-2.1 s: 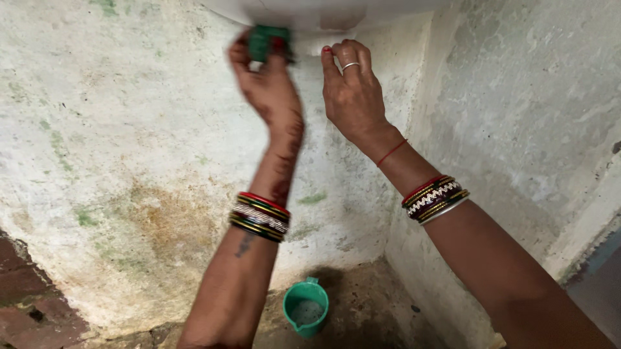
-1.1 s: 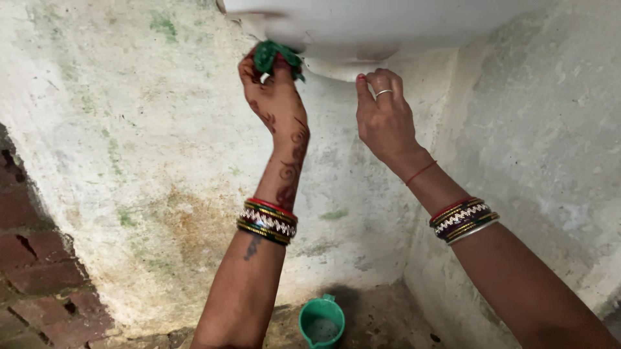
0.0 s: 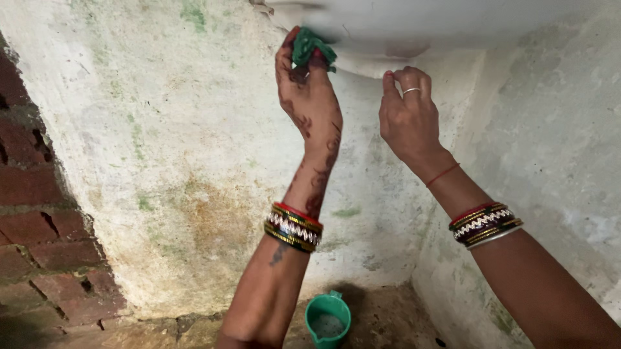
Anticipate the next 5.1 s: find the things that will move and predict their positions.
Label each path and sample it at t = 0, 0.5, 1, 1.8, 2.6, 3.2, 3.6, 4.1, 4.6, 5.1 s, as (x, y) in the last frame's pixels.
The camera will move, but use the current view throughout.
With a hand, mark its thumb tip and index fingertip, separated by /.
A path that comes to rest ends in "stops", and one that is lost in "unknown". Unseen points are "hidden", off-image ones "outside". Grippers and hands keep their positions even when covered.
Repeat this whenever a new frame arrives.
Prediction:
green scrub pad: (311, 47) (281, 25) (290, 25) (298, 34) (297, 0) (289, 12) (416, 58) (480, 35) (488, 30) (484, 31)
left hand: (314, 51)/(298, 34) (285, 26)/(271, 16) (297, 26)/(281, 14) (303, 32)/(290, 25) (310, 5)/outside (302, 22)/outside (407, 72)/(407, 41) (404, 103)/(398, 77) (443, 52)/(452, 21) (371, 60)/(370, 33)
right hand: (388, 96)/(388, 74) (386, 97)/(387, 73) (385, 97)/(386, 74) (385, 97)/(387, 73) (384, 99)/(387, 74) (386, 99)/(385, 81) (424, 83)/(437, 44) (488, 38)/(513, 9) (502, 37)/(506, 35) (472, 37)/(492, 27)

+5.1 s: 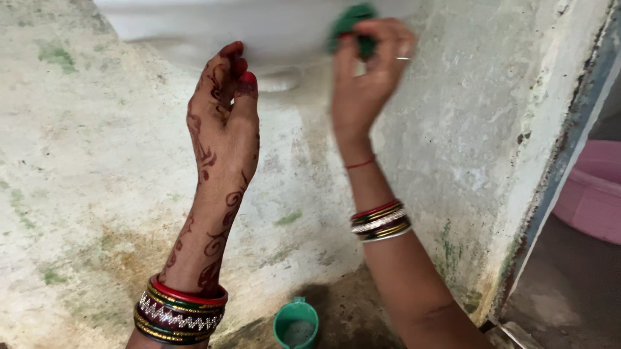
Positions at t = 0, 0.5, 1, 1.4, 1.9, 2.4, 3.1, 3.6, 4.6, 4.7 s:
green scrub pad: (353, 29) (282, 54) (279, 77) (325, 70) (260, 82) (278, 78) (318, 73) (347, 65) (384, 41) (391, 35)
left hand: (246, 77)/(239, 47) (218, 75)/(232, 59) (209, 71)/(237, 64) (214, 72)/(242, 64) (204, 83)/(231, 79) (238, 96)/(242, 85) (307, 94)/(307, 80) (301, 110)/(309, 85) (306, 105)/(302, 76) (305, 105)/(300, 79)
right hand: (345, 36)/(358, 25) (274, 72)/(272, 67) (271, 81)/(276, 81) (324, 73)/(333, 72) (257, 94)/(253, 93) (264, 107)/(255, 97) (315, 80)/(324, 68) (356, 64)/(358, 53) (399, 29)/(386, 21) (412, 27)/(398, 17)

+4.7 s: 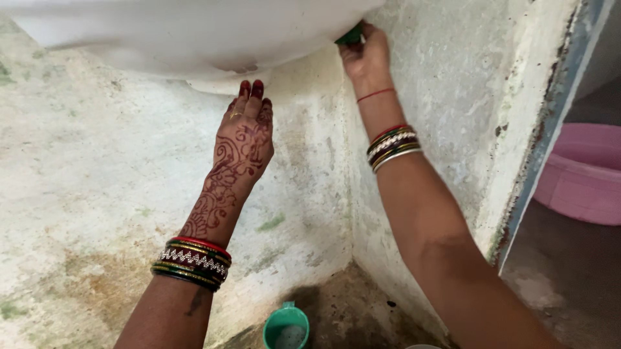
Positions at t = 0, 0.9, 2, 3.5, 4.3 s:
green scrub pad: (349, 35) (325, 49) (301, 65) (270, 83) (228, 81)
left hand: (263, 111)/(256, 84) (273, 114)/(273, 89) (242, 130)/(239, 107) (213, 140)/(204, 107) (221, 160)/(192, 118)
right hand: (368, 26)/(354, 16) (335, 42)/(340, 39) (312, 61)/(312, 56) (269, 82)/(279, 70) (244, 106)/(229, 91)

